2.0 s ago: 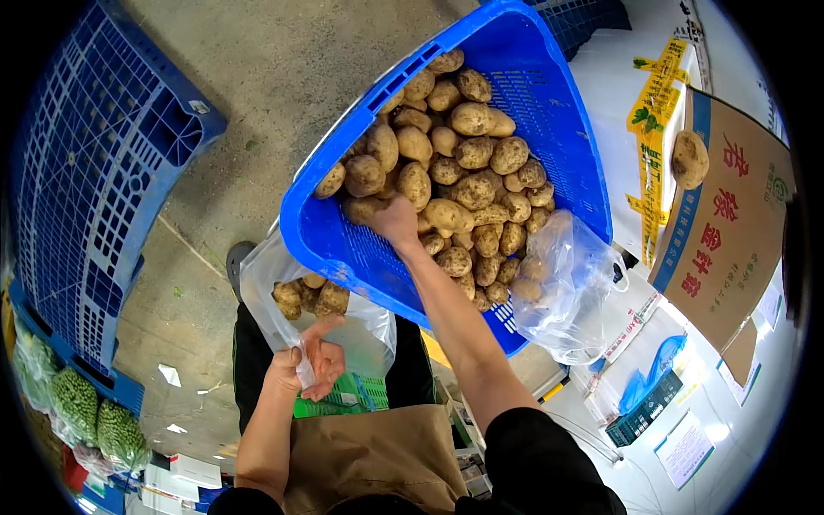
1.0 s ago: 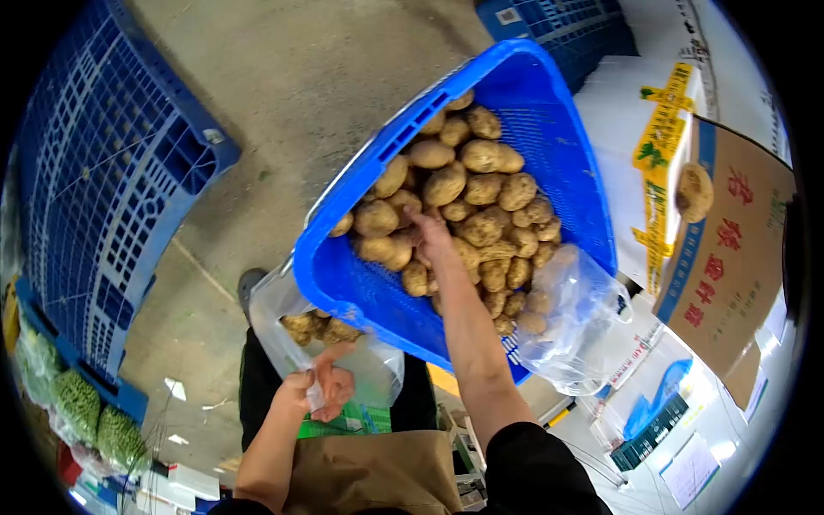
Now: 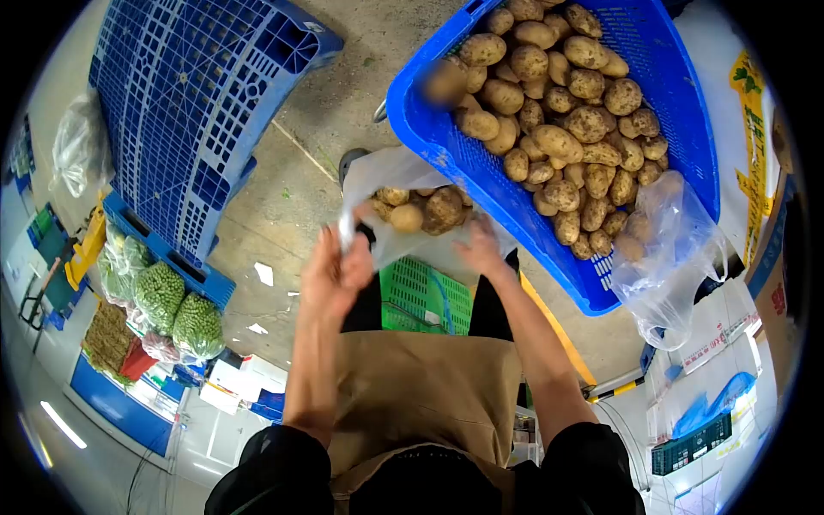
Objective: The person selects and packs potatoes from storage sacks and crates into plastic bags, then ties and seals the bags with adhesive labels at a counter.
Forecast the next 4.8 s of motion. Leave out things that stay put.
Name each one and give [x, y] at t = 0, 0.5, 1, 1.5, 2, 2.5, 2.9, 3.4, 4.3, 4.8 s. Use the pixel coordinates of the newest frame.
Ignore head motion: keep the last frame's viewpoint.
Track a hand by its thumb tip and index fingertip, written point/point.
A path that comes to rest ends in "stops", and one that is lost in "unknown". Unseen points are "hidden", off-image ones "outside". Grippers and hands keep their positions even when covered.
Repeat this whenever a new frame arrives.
translucent white plastic bag of potatoes: [418, 216] [412, 218] [416, 211] [417, 209] [418, 209] [419, 202] [421, 196] [432, 223] [382, 377] [439, 494]
clear plastic bag with a few potatoes: [666, 255] [666, 255] [666, 255] [666, 255] [664, 252] [635, 237] [646, 247] stops
smooth pale potato: [407, 218] [397, 212] hidden hidden hidden hidden hidden hidden outside outside
left hand: [321, 222]/[367, 211] [291, 221]/[369, 202] [346, 223]/[397, 209] [393, 212]/[432, 203] [412, 215]/[444, 206] [417, 218]/[450, 211] [419, 240]/[443, 237] [373, 319]/[376, 327] unknown
right hand: [456, 244]/[473, 216] [460, 216]/[465, 191] [441, 227]/[436, 213] [577, 243]/[580, 248] [636, 261]/[640, 265] [573, 240]/[588, 229] [452, 253]/[442, 235] [494, 309]/[495, 302] outside outside

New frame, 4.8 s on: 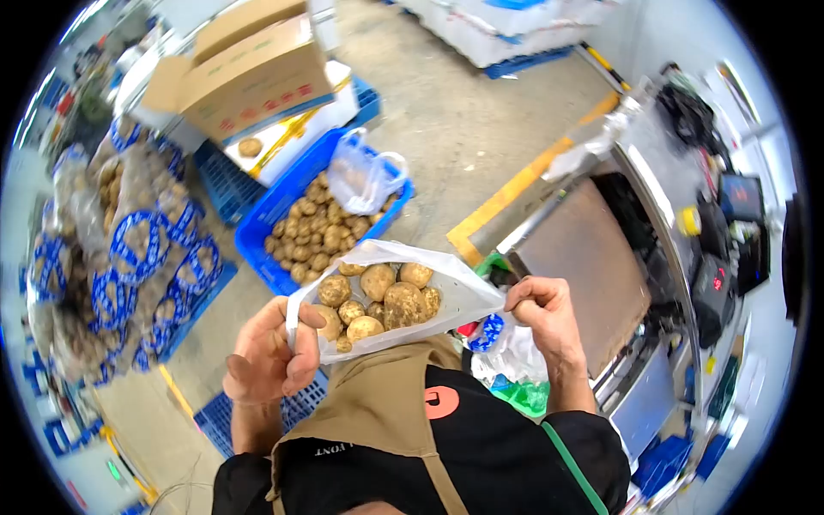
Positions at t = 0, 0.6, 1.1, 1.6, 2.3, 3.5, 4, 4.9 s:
translucent white plastic bag of potatoes: [386, 299] [603, 270] [590, 290] [589, 283] stops
smooth pale potato: [364, 330] [641, 284] [631, 294] [636, 297] hidden hidden hidden hidden
left hand: [216, 367]/[316, 316] [694, 207]/[670, 247] [662, 256]/[647, 262] [624, 267]/[620, 240] [395, 376]/[394, 370] [282, 348]/[289, 342] [169, 281]/[168, 281] [109, 217]/[102, 219]
right hand: [519, 308]/[505, 306] [692, 369]/[691, 363] [650, 367]/[652, 360] [606, 351]/[613, 340] [423, 359]/[417, 351] [342, 314]/[344, 311] [284, 249]/[286, 247] [115, 224]/[120, 223]

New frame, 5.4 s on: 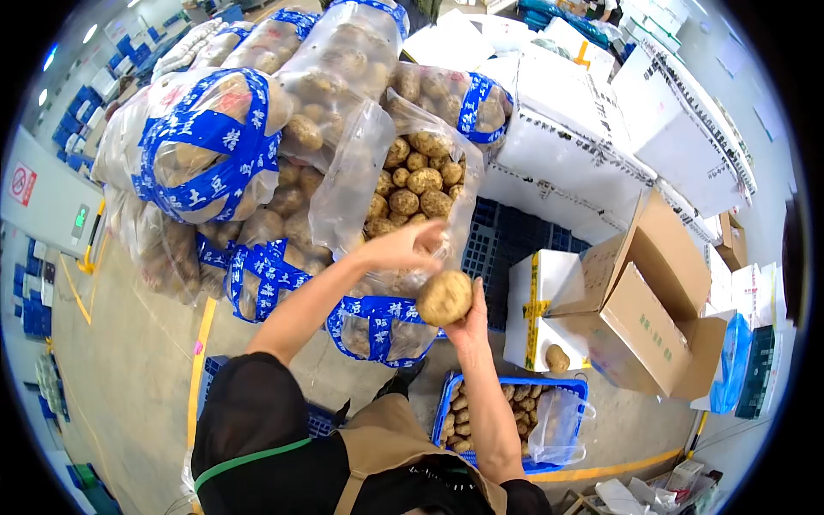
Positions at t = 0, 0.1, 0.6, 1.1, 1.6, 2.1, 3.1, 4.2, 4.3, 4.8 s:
round yellow potato: [444, 297] [453, 308] [481, 310] [495, 300] [450, 337] [495, 399] hidden hidden hidden hidden
oval brown potato: [435, 203] [435, 203] [426, 180] [419, 192] [443, 283] [504, 356] [484, 430] [486, 402] [485, 391] [481, 332]
large dirt-speckled potato: [429, 143] [429, 143] [429, 143] [429, 143] [429, 143] [429, 143] [429, 143] [441, 150] [442, 151] [467, 222]
left hand: [438, 266]/[441, 219] [437, 234]/[443, 197] [432, 213]/[451, 193] [423, 210]/[407, 194] [442, 281]/[439, 264] [435, 165]/[442, 138] [434, 155]/[414, 150] [438, 134]/[426, 138] [439, 138]/[430, 140] [443, 214]/[439, 208]
right hand: [483, 278]/[453, 271] [486, 291]/[458, 285] [513, 299]/[491, 285] [518, 296]/[495, 279] [470, 300]/[437, 299] [521, 376]/[487, 369] [508, 407]/[493, 392] [512, 380]/[495, 363] [510, 366]/[493, 346] [510, 299]/[479, 275]

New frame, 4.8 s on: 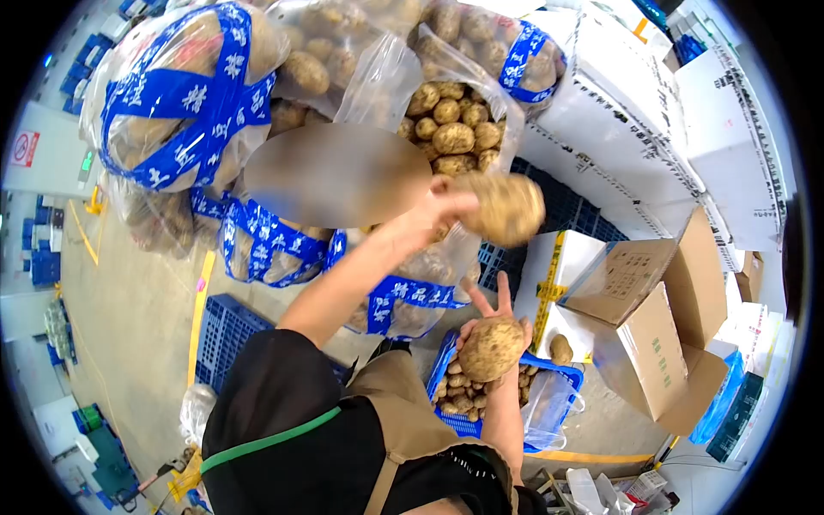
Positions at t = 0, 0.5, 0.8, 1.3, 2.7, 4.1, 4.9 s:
oval brown potato: [492, 349] [486, 423] [491, 441] [481, 456] [460, 507] outside outside
large dirt-speckled potato: [500, 209] [506, 367] [519, 392] [513, 417] [499, 480] outside hidden
plump golden potato: hidden [395, 230] [408, 235] [427, 251] [476, 404] outside hidden
left hand: [473, 201]/[468, 186] [465, 298]/[463, 268] [421, 236]/[405, 233] [447, 290]/[418, 254] [433, 406]/[482, 374] outside outside
right hand: [532, 318]/[503, 273] [526, 395]/[480, 388] [529, 423]/[496, 409] [519, 442]/[496, 424] [484, 503]/[471, 494] outside outside

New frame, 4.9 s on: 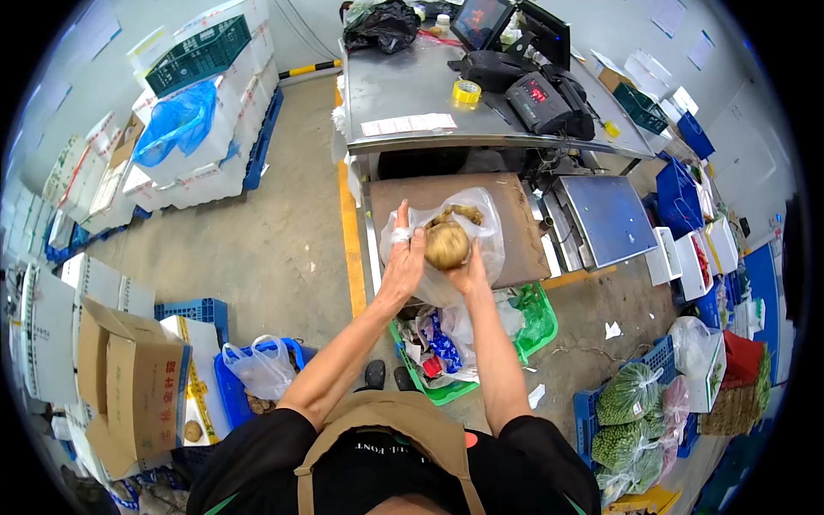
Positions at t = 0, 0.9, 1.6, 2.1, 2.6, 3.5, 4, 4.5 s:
translucent white plastic bag of potatoes: [444, 242] [443, 247] [394, 286] stops
small speckled potato: hidden [404, 256] [251, 456] hidden hidden hidden hidden hidden
left hand: [422, 227]/[403, 202] [413, 258]/[389, 241] [255, 456]/[249, 446] outside outside outside outside outside
right hand: [474, 236]/[453, 234] [466, 315]/[470, 301] [364, 418]/[351, 403] [290, 458]/[275, 453] [305, 472]/[293, 469] outside outside outside

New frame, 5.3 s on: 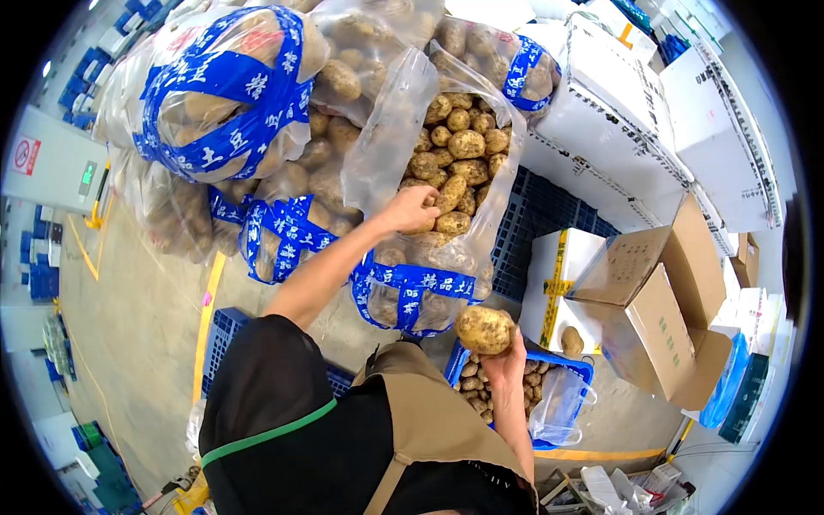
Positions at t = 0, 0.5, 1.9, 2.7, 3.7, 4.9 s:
oblong yellow potato: [484, 330] [504, 379] [498, 408] [493, 404] [489, 408] [487, 406]
very large long muddy potato: hidden hidden [430, 247] [430, 247] [416, 220] [458, 175]
left hand: [439, 213]/[436, 193] [455, 201]/[450, 188] [466, 250]/[458, 246] [479, 251]/[473, 251] [427, 224]/[428, 199] [439, 232]/[454, 227]
right hand: [517, 327]/[503, 313] [542, 380]/[524, 362] [538, 404]/[519, 384] [534, 396]/[513, 380] [527, 404]/[508, 388] [522, 400]/[504, 385]

